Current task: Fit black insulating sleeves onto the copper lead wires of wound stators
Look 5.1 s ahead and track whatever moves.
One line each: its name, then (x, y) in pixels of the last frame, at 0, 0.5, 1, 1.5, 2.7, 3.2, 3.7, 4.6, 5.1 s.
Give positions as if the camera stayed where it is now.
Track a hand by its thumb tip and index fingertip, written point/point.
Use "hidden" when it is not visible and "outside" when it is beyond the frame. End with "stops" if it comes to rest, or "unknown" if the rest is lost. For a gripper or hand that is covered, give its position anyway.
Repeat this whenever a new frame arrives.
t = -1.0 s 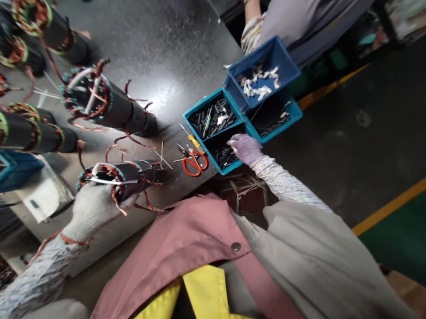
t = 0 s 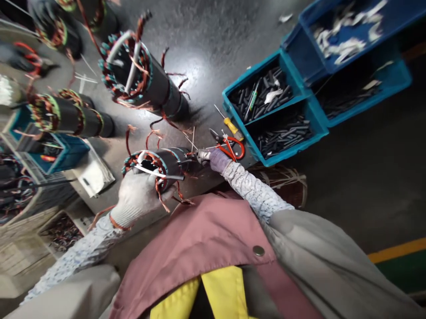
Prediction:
wound stator with copper leads: (150, 170) (151, 173) (151, 175) (142, 179) (150, 174) (149, 173) (151, 174) (109, 180) (140, 187)
black insulating sleeve: hidden (191, 155) (186, 168) hidden hidden hidden hidden hidden hidden
left hand: (174, 187)/(165, 177) (173, 189)/(168, 178) (173, 192)/(165, 184) (117, 191)/(128, 171) unknown

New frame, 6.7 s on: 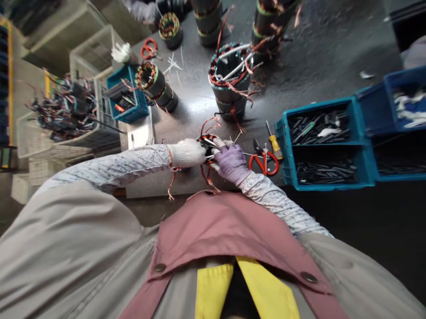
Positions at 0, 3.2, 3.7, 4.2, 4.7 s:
wound stator with copper leads: (209, 148) hidden (169, 135) stops
wound stator with copper leads: (230, 71) (232, 71) (221, 124) (222, 145) (220, 145)
wound stator with copper leads: (232, 97) (231, 103) (227, 136) (223, 153) (223, 153)
wound stator with copper leads: (232, 113) (230, 122) (232, 145) (231, 157) (231, 157)
left hand: (201, 156)/(199, 158) (230, 65)/(229, 76) (226, 125)/(224, 123) (222, 148)/(219, 150) (221, 145)/(222, 146)
right hand: (211, 163)/(211, 150) (221, 116)/(218, 118) (251, 164)/(246, 159) (315, 153)/(326, 155) (322, 149)/(324, 151)

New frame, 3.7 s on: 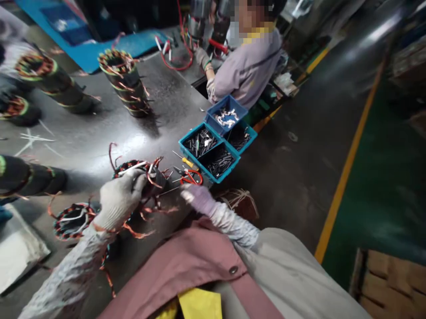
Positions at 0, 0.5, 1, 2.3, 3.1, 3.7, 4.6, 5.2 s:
wound stator with copper leads: (136, 177) (145, 197) (144, 197) (145, 195) (147, 195) (148, 193) stops
wound stator with copper leads: (152, 181) (161, 193) stops
wound stator with copper leads: (162, 183) (168, 192) stops
black insulating sleeve: hidden hidden hidden hidden (171, 180) (167, 194) (171, 188) (170, 188)
left hand: (142, 175)/(141, 173) (151, 197)/(150, 199) (148, 195)/(150, 194) (153, 194)/(156, 190) (156, 192)/(158, 188) (158, 193)/(158, 189) (164, 199)/(171, 194) (167, 197)/(170, 191)
right hand: (184, 189)/(179, 188) (214, 157)/(219, 154) (214, 153)/(216, 153) (213, 153)/(213, 153) (172, 183)/(176, 179) (167, 197)/(175, 198) (170, 192)/(180, 196) (168, 186)/(176, 192)

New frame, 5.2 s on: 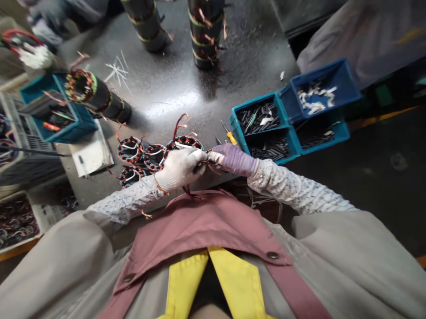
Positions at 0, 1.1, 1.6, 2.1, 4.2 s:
wound stator with copper leads: (186, 152) (184, 155) (180, 155) (184, 157) (176, 153)
left hand: (201, 165)/(205, 161) (192, 167)/(204, 161) (190, 162)/(198, 157) (189, 167)/(193, 163) (179, 162)/(182, 158)
right hand: (206, 155)/(209, 164) (203, 165)/(206, 171) (258, 141)/(257, 142) (254, 146)/(249, 146) (258, 149)/(257, 145)

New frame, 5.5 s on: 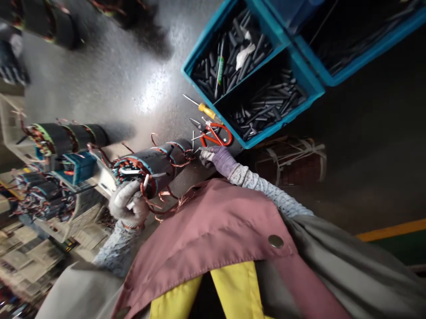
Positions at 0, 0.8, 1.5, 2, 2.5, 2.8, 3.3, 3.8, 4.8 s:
wound stator with copper leads: hidden hidden (150, 167) (161, 160) (162, 157) (161, 162) (160, 161) (162, 162) (133, 148)
wound stator with copper leads: (160, 164) (160, 164) (160, 164) hidden hidden hidden hidden hidden (171, 162)
black insulating sleeve: hidden hidden (190, 153) hidden hidden hidden hidden hidden (127, 135)
right hand: (191, 152)/(194, 154) (194, 153)/(189, 149) (190, 145)/(190, 146) (171, 176)/(155, 171) (166, 180)/(149, 163) (165, 176)/(151, 160) (164, 179)/(149, 165) (108, 166)/(110, 157) (152, 154)/(156, 150)

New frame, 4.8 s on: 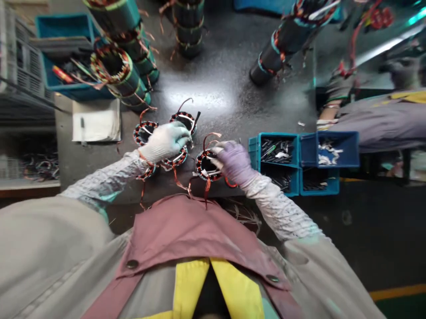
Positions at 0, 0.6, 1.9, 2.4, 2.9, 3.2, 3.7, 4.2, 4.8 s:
wound stator with copper leads: (210, 165) (210, 161) (207, 162) (215, 129) (210, 124) (207, 121) stops
left hand: (189, 139)/(191, 139) (204, 161)/(208, 145) (210, 181)/(209, 178) (222, 127)/(222, 130) unknown
right hand: (214, 151)/(210, 149) (212, 156)/(212, 150) (217, 150)/(210, 142) (220, 160)/(220, 155) (207, 154)/(208, 156) (213, 170)/(210, 164) (212, 183)/(211, 177) (213, 182)/(210, 175) (211, 181)/(209, 174)

